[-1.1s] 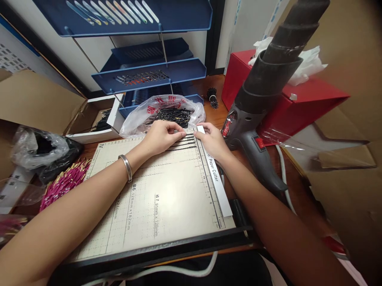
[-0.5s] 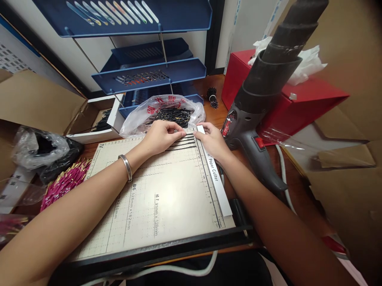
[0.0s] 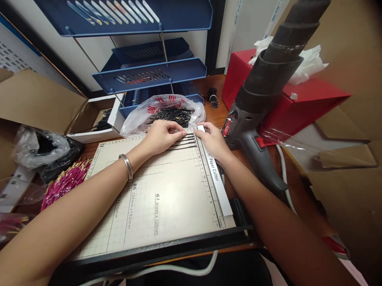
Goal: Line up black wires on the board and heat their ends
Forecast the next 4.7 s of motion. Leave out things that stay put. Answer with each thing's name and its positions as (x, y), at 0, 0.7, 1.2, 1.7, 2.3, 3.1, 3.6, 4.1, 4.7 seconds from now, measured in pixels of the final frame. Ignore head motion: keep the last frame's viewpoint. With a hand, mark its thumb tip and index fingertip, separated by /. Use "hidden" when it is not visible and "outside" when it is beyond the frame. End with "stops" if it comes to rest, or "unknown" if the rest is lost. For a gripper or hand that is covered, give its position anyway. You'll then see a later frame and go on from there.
left hand: (187, 133)/(182, 136) (186, 133)/(182, 136) (187, 133)/(183, 136) (187, 133)/(183, 136) (186, 132)/(182, 135) (186, 135)/(183, 134) (188, 146)/(184, 147) stops
right hand: (194, 130)/(195, 126) (192, 130)/(195, 126) (192, 130)/(196, 125) (192, 128)/(195, 126) (192, 127)/(195, 126) (196, 141)/(199, 122) (198, 146)/(197, 125) stops

